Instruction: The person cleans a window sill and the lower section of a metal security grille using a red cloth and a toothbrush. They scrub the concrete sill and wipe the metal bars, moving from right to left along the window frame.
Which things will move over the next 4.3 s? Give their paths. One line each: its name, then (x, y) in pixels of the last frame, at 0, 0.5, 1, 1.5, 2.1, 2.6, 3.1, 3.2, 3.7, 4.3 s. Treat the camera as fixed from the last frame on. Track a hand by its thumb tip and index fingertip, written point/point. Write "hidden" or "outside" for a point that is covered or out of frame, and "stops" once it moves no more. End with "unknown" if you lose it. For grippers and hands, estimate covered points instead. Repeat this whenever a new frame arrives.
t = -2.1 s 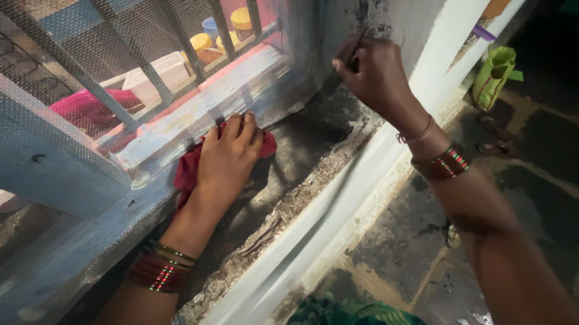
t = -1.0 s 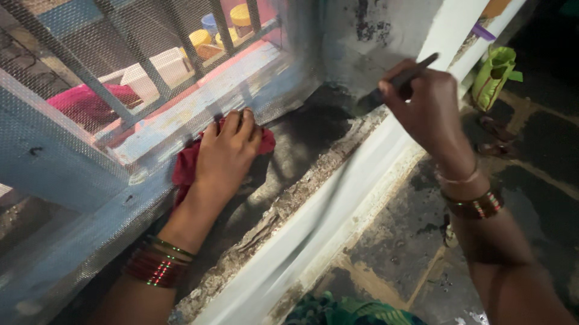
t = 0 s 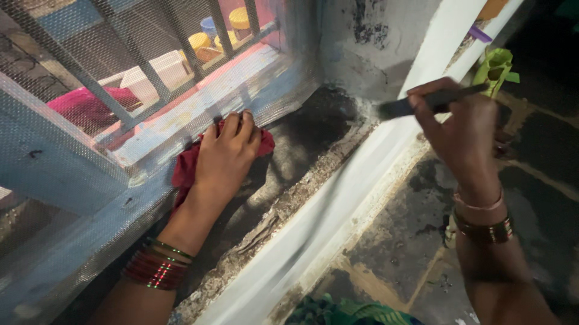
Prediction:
dark-handled brush: (430, 99) (433, 98) (408, 93) (365, 108) (328, 96) (299, 118) (346, 96) (349, 100) (356, 116) hidden
right hand: (416, 97)/(418, 94) (418, 95)/(418, 93) (398, 92)/(400, 89) (341, 111)/(340, 107) (330, 97)/(327, 90) (310, 129)/(302, 125) (342, 92)/(335, 89) (343, 92)/(338, 89) (348, 108)/(340, 101) (297, 142)/(279, 106)

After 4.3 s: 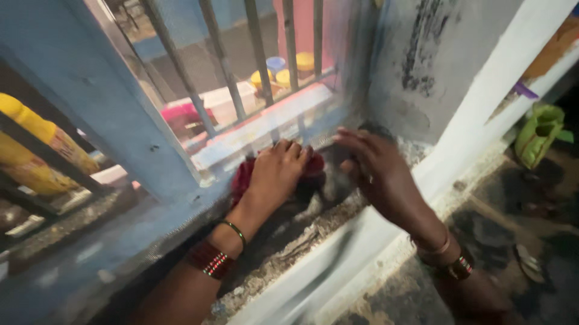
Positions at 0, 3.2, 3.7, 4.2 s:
red cloth: (246, 175) outside (40, 95) (24, 75)
left hand: (298, 167)/(306, 147) outside outside outside
right hand: (349, 170)/(339, 138) outside (68, 143)/(42, 136) outside

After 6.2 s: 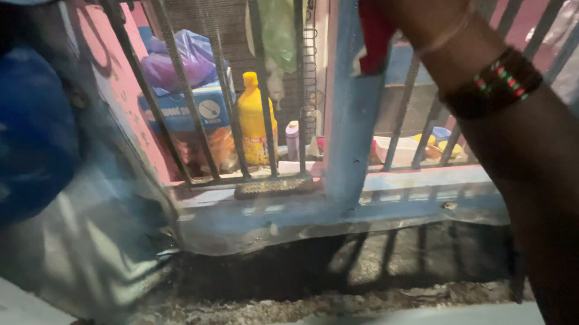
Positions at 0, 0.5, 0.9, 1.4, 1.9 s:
red cloth: hidden outside (308, 23) (275, 70) (323, 89)
blue plastic bag: (32, 135) (59, 118) (81, 115) (3, 95) outside
left hand: (99, 29)/(93, 17) outside (72, 10)/(56, 3) (149, 154)/(137, 85) (92, 143)/(81, 101)

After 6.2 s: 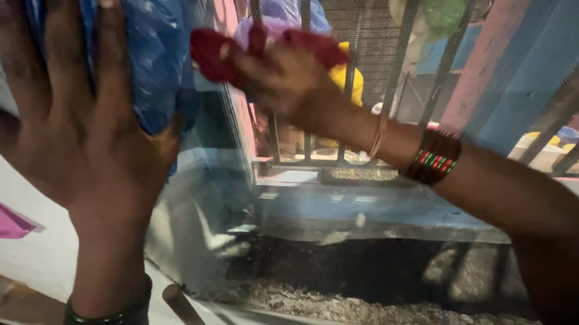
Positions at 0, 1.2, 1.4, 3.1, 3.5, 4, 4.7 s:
red cloth: (258, 50) (284, 37) (290, 34) (322, 56) (327, 153) (343, 151) (366, 148)
blue plastic bag: (136, 63) (156, 69) (158, 69) (164, 72) (161, 72) (172, 56) (220, 52)
left hand: (148, 120)/(105, 44) (159, 135)/(116, 45) (152, 132)/(118, 47) (176, 125)/(126, 41) (184, 123)/(125, 34) (192, 114)/(135, 24) (274, 98)/(231, 47)

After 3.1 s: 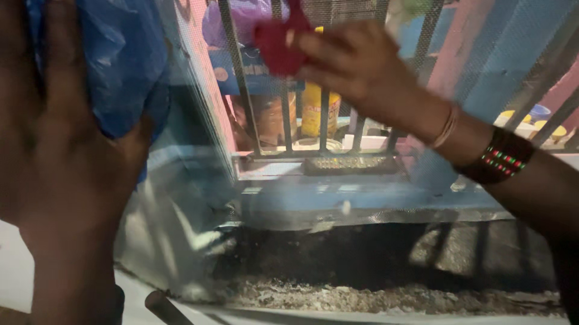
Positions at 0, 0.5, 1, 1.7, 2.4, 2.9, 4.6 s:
red cloth: (288, 47) (302, 146) (318, 143) (340, 139) hidden hidden (345, 66)
blue plastic bag: (113, 68) (109, 68) (118, 50) (173, 45) (170, 48) (181, 49) (160, 74)
left hand: (135, 126)/(61, 34) (143, 123)/(58, 26) (149, 113)/(68, 14) (237, 91)/(186, 38) (211, 107)/(157, 71) (205, 114)/(154, 78) (208, 138)/(183, 112)
right hand: (313, 75)/(299, 73) (322, 145)/(294, 144) unknown

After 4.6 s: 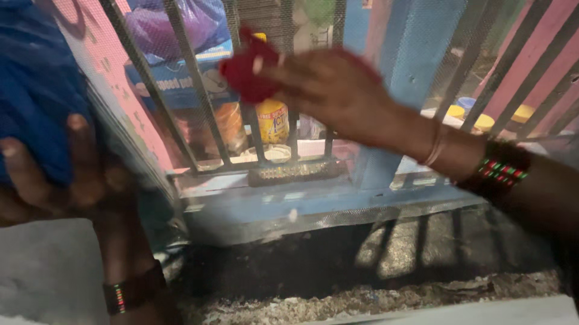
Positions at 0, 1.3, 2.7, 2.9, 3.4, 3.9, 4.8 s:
red cloth: (258, 70) (91, 51) (72, 72) (103, 114) (173, 225) (99, 135) (150, 178)
blue plastic bag: (41, 90) outside outside outside outside outside outside
left hand: (119, 157)/(79, 131) (30, 127)/outside (18, 122)/outside (33, 142)/outside outside (36, 157)/outside (47, 146)/outside
right hand: (291, 98)/(272, 93) (151, 83)/(127, 66) (101, 98)/(84, 84) (146, 155)/(122, 137) (217, 246)/(206, 240) (117, 158)/(101, 143) (207, 173)/(187, 176)

